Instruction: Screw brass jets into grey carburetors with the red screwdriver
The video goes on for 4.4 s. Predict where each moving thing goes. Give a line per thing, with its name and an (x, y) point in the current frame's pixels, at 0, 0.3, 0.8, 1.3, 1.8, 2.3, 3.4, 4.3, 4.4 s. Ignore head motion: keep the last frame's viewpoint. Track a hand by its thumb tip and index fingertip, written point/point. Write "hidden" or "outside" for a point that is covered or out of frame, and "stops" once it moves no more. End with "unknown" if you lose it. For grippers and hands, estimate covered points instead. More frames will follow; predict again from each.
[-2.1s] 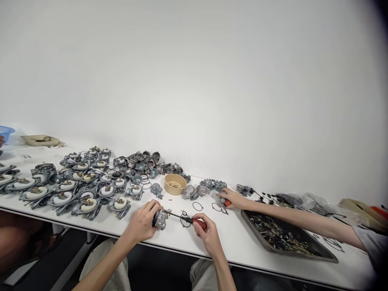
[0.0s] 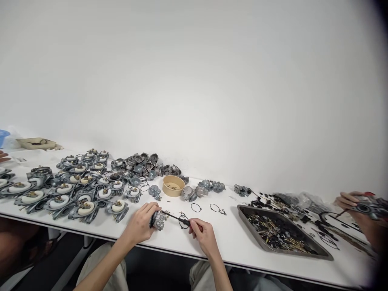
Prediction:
red-handled screwdriver: (186, 221) (185, 221) (185, 226) (187, 220) (186, 221) (193, 209) stops
grey carburetor with cover fitted: (158, 220) (157, 219) (158, 223) (158, 221) (159, 220) (155, 215) (222, 193) stops
grey carburetor body with white float: (117, 209) (117, 209) (117, 209) (117, 209) (117, 209) (117, 209) (119, 208) (156, 217) (156, 218)
left hand: (152, 224)/(162, 212) (152, 224)/(161, 210) (147, 226)/(163, 214) (151, 226)/(162, 211) (150, 223)/(162, 209) (153, 222)/(159, 206) (120, 219)/(126, 202) (160, 231)/(160, 208) (160, 234)/(160, 208)
right hand: (191, 221)/(188, 227) (189, 226)/(187, 222) (191, 219)/(198, 236) (191, 223)/(190, 221) (192, 221)/(190, 221) (192, 224)/(193, 213) (219, 195)/(223, 190) (165, 181)/(163, 177) (156, 180)/(155, 174)

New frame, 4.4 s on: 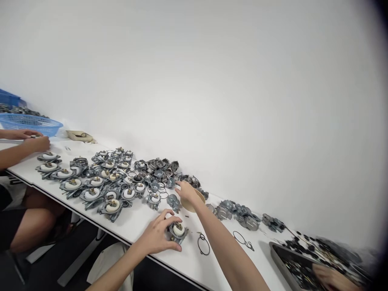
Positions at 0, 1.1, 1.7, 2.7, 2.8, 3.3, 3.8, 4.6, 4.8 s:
grey carburetor body with white float: (177, 232) (176, 231) (178, 235) (177, 234) (176, 234) (174, 232) (171, 232) (164, 226) (171, 228)
grey carburetor bowl cover: hidden (194, 204) (190, 227) (184, 227) (183, 228) (181, 229) (175, 227) (168, 221) (175, 223)
left hand: (180, 252)/(181, 222) (181, 245)/(180, 224) (179, 247)/(180, 225) (179, 246)/(176, 226) (178, 246)/(176, 226) (178, 247)/(177, 212) (171, 242)/(174, 213) (165, 235)/(167, 207) (172, 236)/(173, 209)
right hand: (177, 188)/(176, 181) (192, 197)/(192, 199) (191, 215)/(188, 216) (178, 233)/(175, 216) (178, 234)/(174, 216) (175, 229)/(174, 210) (188, 208)/(185, 211) (181, 221)/(177, 221) (185, 218)/(182, 219)

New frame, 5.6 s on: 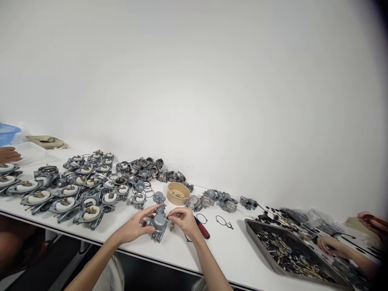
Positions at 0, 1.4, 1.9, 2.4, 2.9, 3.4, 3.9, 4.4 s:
left hand: (156, 228)/(160, 206) (156, 229)/(160, 206) (156, 232)/(159, 207) (157, 238)/(158, 208) (159, 236)/(158, 208) (158, 237)/(158, 208) (157, 233)/(160, 208) (155, 232)/(161, 205)
right hand: (168, 218)/(168, 218) (167, 220)/(167, 220) (177, 216)/(172, 214) (178, 216)/(173, 217) (160, 226)/(154, 229) (156, 225)/(157, 228) (156, 225)/(153, 227) (160, 228)/(147, 227)

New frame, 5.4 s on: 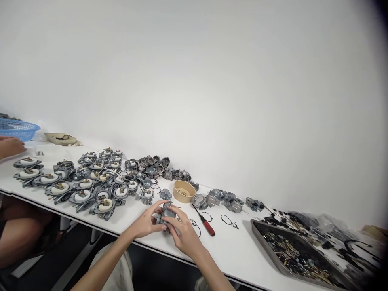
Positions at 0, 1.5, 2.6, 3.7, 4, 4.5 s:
red-handled screwdriver: (204, 221) hidden (207, 229) (200, 235) stops
grey carburetor bowl cover: (169, 213) (171, 216) (173, 220) stops
left hand: (167, 228)/(169, 203) (171, 228)/(170, 211) (168, 228)/(171, 213) stops
right hand: (171, 225)/(162, 219) (196, 209)/(193, 204) (219, 228)/(219, 229) (206, 234)/(209, 234) stops

